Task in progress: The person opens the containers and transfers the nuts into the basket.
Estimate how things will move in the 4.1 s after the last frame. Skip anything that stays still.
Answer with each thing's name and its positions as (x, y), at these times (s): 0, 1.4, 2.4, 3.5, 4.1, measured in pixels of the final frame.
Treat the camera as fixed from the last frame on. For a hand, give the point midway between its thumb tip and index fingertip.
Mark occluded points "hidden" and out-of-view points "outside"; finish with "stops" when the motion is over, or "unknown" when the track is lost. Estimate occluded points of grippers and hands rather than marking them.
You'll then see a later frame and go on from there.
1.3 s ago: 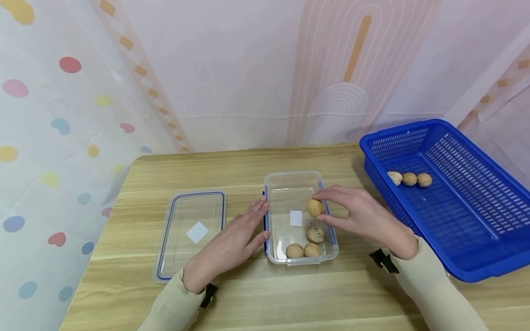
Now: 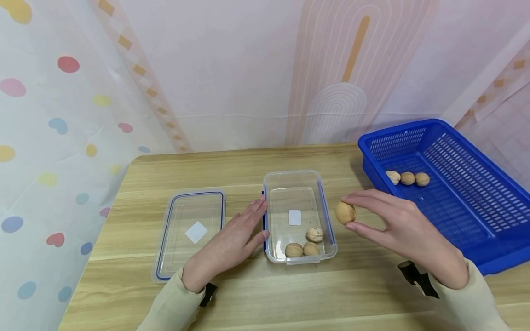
golden brown walnut: (345, 212) (425, 211) (450, 180) (426, 170) (414, 175)
right hand: (333, 213) (413, 211) (431, 174) (415, 169) (399, 173)

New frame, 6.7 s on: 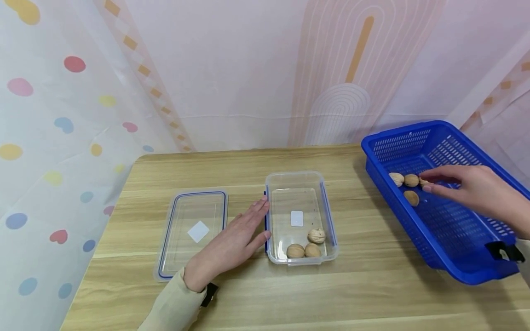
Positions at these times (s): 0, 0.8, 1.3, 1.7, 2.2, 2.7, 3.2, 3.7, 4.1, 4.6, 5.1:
right hand: (408, 181) (385, 195) (363, 211) (336, 219) (313, 224) (302, 226) (301, 230) (300, 233) (301, 235) (301, 235) (297, 229)

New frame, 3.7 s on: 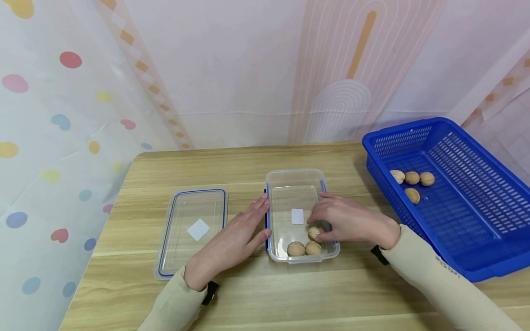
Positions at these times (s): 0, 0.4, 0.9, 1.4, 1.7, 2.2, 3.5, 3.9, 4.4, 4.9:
pale wrinkled walnut: (316, 234) (316, 233) (315, 234) (312, 229) (310, 226) (310, 224) (330, 225) (340, 225) (361, 224) (390, 222)
right hand: (301, 231) (301, 233) (302, 233) (298, 227) (295, 225) (295, 222) (312, 222) (325, 222) (346, 223) (377, 221)

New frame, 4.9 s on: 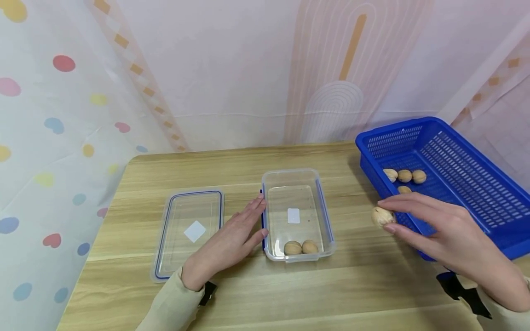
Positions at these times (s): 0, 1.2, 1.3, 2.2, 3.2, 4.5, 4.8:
pale wrinkled walnut: (383, 217) (442, 175) (442, 175) (429, 180) (419, 189) stops
right hand: (371, 218) (428, 171) (427, 169) (413, 177) (404, 185) (406, 175) (399, 179)

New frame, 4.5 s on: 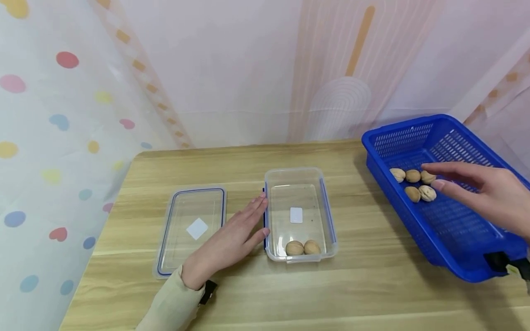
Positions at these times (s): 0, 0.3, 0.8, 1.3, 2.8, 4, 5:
smooth tan walnut: (294, 248) (294, 248) (294, 248) (294, 248) (294, 248) (293, 249) (293, 230)
right hand: (414, 176) (406, 180) (361, 203) (315, 217) (278, 239) (281, 247) (280, 228)

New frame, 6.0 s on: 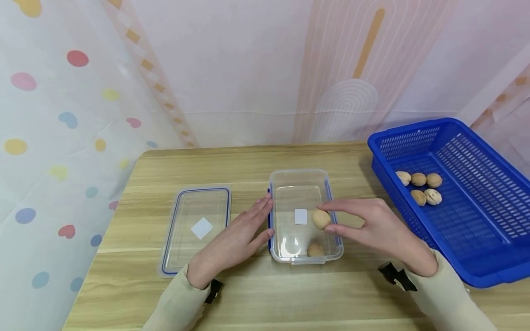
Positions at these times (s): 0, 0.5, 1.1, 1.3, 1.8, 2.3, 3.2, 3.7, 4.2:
smooth tan walnut: (320, 218) (347, 210) (386, 208) (401, 208) (445, 202) (471, 182) (466, 170) (460, 173) (454, 180)
right hand: (310, 217) (337, 211) (377, 209) (391, 210) (430, 196) (457, 171) (451, 165) (447, 169) (440, 177)

